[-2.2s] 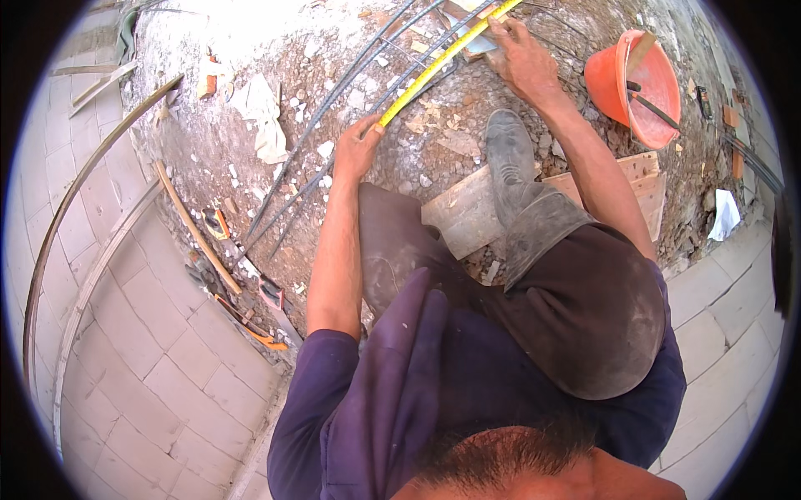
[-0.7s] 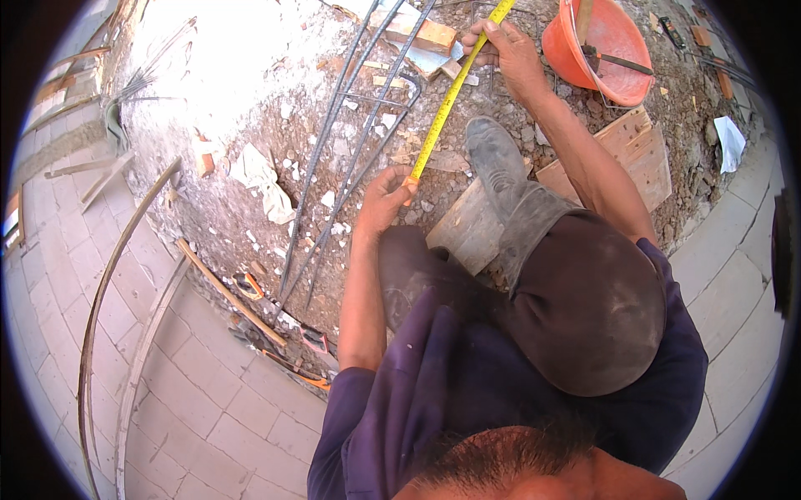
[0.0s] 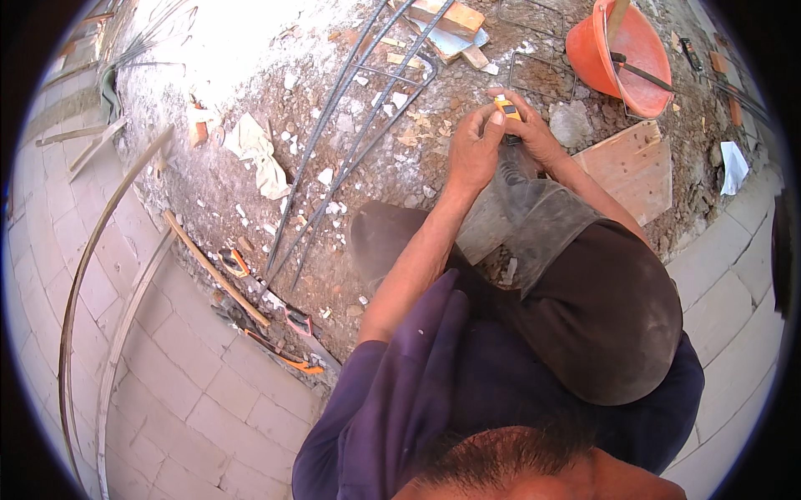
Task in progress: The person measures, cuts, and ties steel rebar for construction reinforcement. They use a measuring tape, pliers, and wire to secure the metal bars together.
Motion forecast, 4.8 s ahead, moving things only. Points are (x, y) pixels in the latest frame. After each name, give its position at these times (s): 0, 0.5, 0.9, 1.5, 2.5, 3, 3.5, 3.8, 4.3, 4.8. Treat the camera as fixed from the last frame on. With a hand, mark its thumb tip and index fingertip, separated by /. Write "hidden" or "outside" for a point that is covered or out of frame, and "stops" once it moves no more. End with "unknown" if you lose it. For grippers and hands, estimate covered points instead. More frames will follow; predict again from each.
yellow tape measure: (508, 111) (550, 110) (551, 114) (550, 114) (550, 113) (551, 113) (552, 120) (541, 130) (551, 129) (551, 129)
bundle of long hooked rebar: (363, 77) (363, 77) (362, 80) (367, 82) (363, 70) (373, 56) (372, 58) (397, 45) (406, 40) (401, 37)
small bent steel stirrup: (382, 72) (384, 74) (369, 76) (371, 78) (359, 73) (360, 75) (359, 75) (350, 74) stops
left hand: (496, 114)/(485, 107) (391, 71)/(389, 82) (376, 73)/(382, 78) (378, 79)/(380, 81) (391, 86)/(384, 94) (390, 85)/(388, 89) (389, 84)/(385, 91) (379, 87)/(376, 94) stops
right hand: (499, 118)/(492, 92) (551, 123)/(545, 80) (552, 125)/(545, 83) (552, 123)/(544, 83) (550, 125)/(544, 85) (551, 125)/(545, 85) (548, 130)/(546, 91) (541, 137)/(538, 109) (636, 42)/(638, 35) (607, 47)/(609, 48)

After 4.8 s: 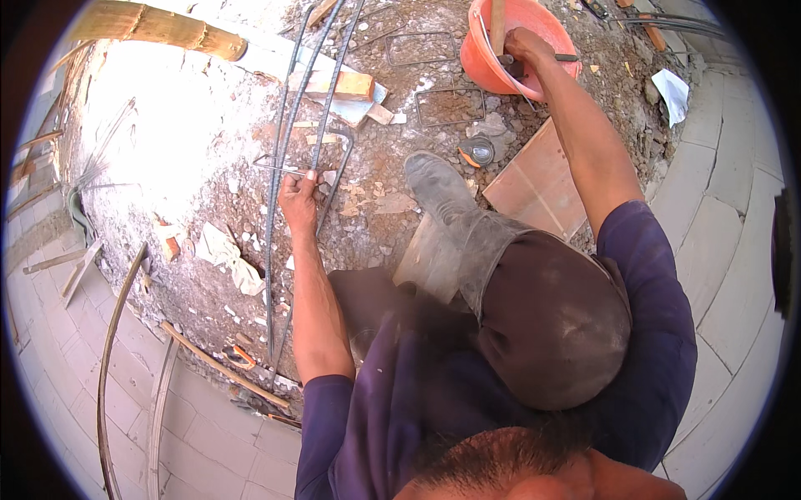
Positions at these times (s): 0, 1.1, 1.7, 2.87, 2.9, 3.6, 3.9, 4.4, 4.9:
bundle of long hooked rebar: (300, 137) (295, 151) (286, 153) (290, 157) (290, 157) (287, 162) (288, 160) (286, 161) (282, 168)
thin tie wire: hidden (373, 86) (315, 140) (306, 140) (306, 141) (314, 154) (313, 156) (309, 162) (308, 164)
left hand: (313, 168)/(313, 172) (316, 159)/(318, 171) (320, 157)/(314, 153) (319, 158)/(325, 169) (320, 158)/(325, 169) (312, 161)/(317, 162) (310, 161)/(316, 168) (310, 159)/(315, 172) (308, 158)/(309, 155)
right hand: (511, 45)/(515, 45) (393, 94)/(379, 82) (334, 127)/(330, 129) (322, 138)/(319, 137) (322, 139)/(318, 137) (331, 147)/(324, 142) (336, 148)/(329, 144) (330, 157)/(322, 154) (331, 172)/(325, 162)

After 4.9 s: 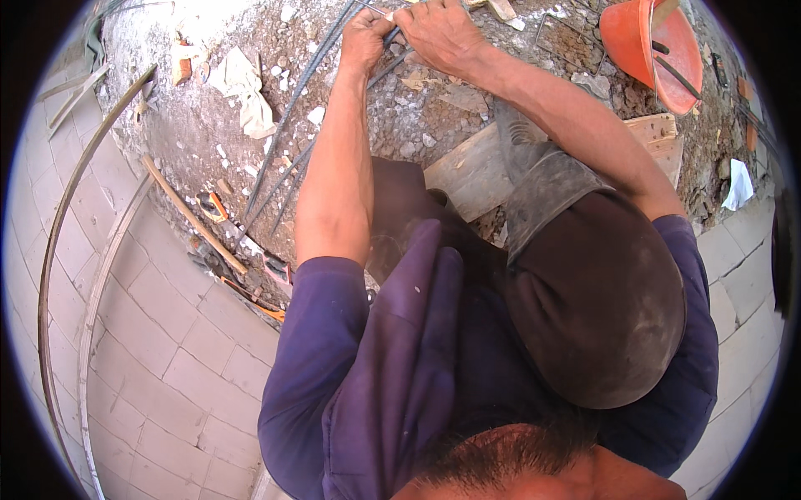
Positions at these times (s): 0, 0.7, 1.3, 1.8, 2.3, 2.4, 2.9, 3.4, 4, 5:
long-handled pliers: (675, 72) (675, 72) (675, 72) (652, 48) (713, 64) (724, 72) (557, 31) (458, 35) (443, 35) (451, 47)
bundle of long hooked rebar: (354, 12) (334, 43) outside outside (367, 2) (374, 1) (361, 16) stops
small bent steel stirrup: (373, 9) (367, 7) (363, 5) (354, 5) (351, 9) (366, 4) (368, 11) (363, 5) (380, 5) hidden
left hand: (390, 14)/(392, 12) (401, 12)/(404, 21) (399, 15)/(402, 26) (389, 18)/(395, 24) (391, 19)/(396, 27) (402, 15)/(406, 25) (395, 18)/(399, 27) (404, 18)/(404, 24) (409, 15)/(406, 26) (398, 10)/(402, 24)
right hand: (414, 35)/(413, 22) (425, 21)/(423, 17) (464, 42)/(467, 34) (635, 37)/(638, 54) (713, 63)/(706, 42) unknown

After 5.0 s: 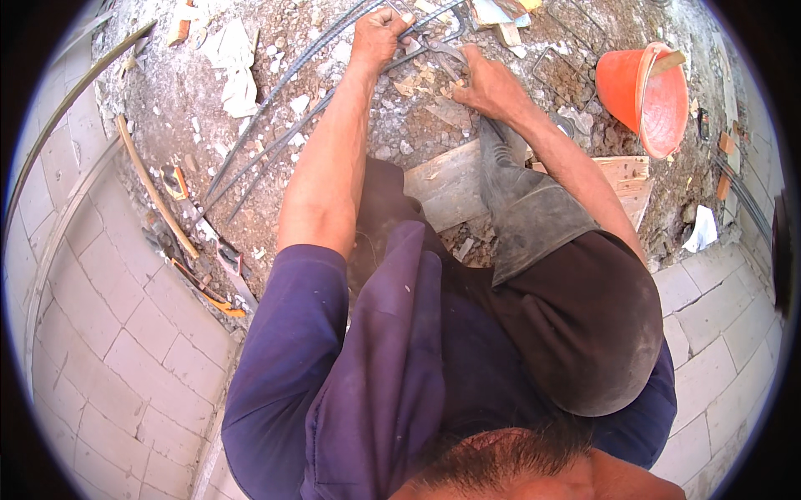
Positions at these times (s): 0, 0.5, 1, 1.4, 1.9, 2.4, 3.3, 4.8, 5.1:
long-handled pliers: (451, 60) (459, 47) (450, 62) (465, 57) (456, 79) (463, 57) hidden (464, 83) (473, 58)
bundle of long hooked rebar: (376, 7) (367, 10) (371, 8) outside outside (386, 6) outside outside outside
small bent steel stirrup: hidden hidden hidden outside outside (390, 2) (391, 10) outside (388, 0)
right hand: (456, 87)/(466, 57) (469, 65)/(476, 40) (456, 102)/(467, 71) (479, 79)/(485, 47) (459, 85)/(445, 96) (479, 81)/(485, 68) (470, 84)/(468, 81) (464, 107)/(472, 95) (494, 86)/(506, 57)

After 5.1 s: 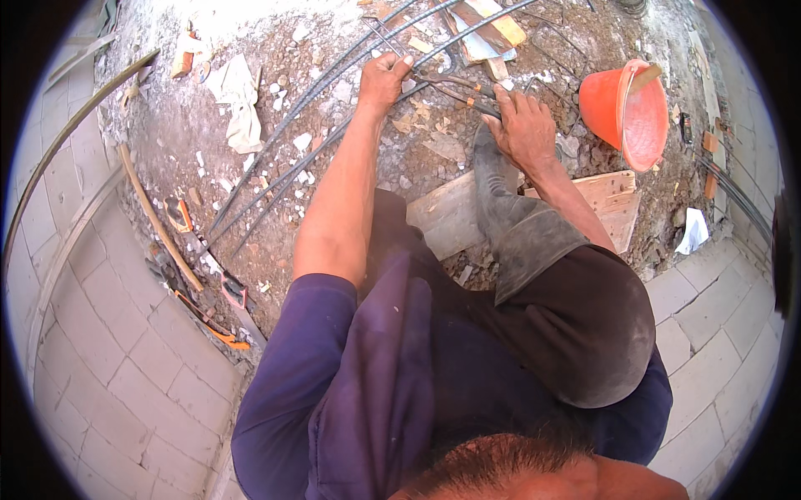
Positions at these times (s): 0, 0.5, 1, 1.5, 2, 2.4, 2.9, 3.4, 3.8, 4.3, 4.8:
long-handled pliers: (466, 92) (457, 112) (462, 111) (467, 105) (453, 117) (461, 123) (484, 133) (480, 140) (454, 96) stops
left hand: (414, 60)/(406, 77) (412, 57)/(405, 74) (413, 59)/(405, 78) (413, 58)/(405, 76) (408, 57)/(403, 74) (408, 57)/(400, 76) (419, 90)/(414, 86) (437, 118)/(434, 120) (362, 106)/(372, 106) (353, 74)/(347, 74) (344, 7)/(345, 7)
right hand: (486, 118)/(496, 89) (461, 146)/(466, 135) (487, 117)/(465, 138) (484, 129)/(489, 99) (460, 147)/(459, 136) (477, 135)/(455, 130) (503, 161)/(470, 149) (514, 162)/(484, 144) (526, 65)/(526, 45) outside outside

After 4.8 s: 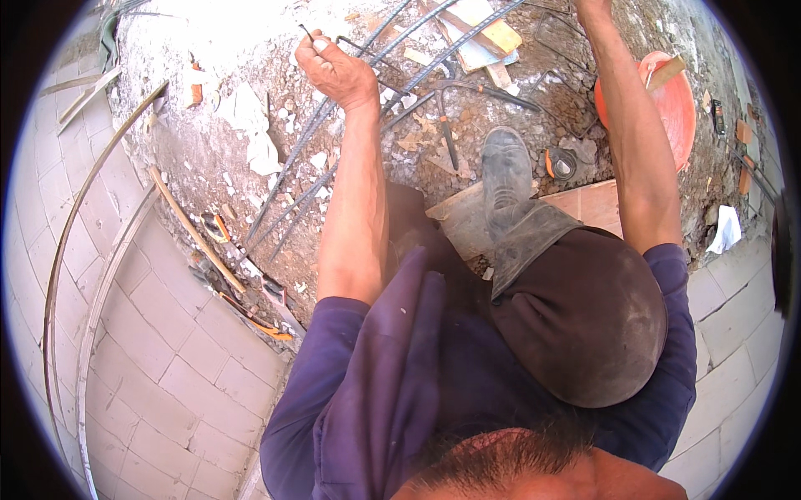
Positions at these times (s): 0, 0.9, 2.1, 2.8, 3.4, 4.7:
bundle of long hooked rebar: (398, 60) (407, 58) (387, 77) (403, 69) (399, 70) (386, 73)
small bent steel stirrup: (363, 52) (368, 86) (366, 71) (378, 72) (377, 72) (368, 72)
left hand: (325, 37)/(329, 34) (352, 35)/(351, 40) (340, 54)/(345, 59) (354, 38)/(352, 39) (350, 41)/(354, 47) (395, 87)/(394, 85)
right hand: outside outside outside outside outside (458, 90)/(454, 70)

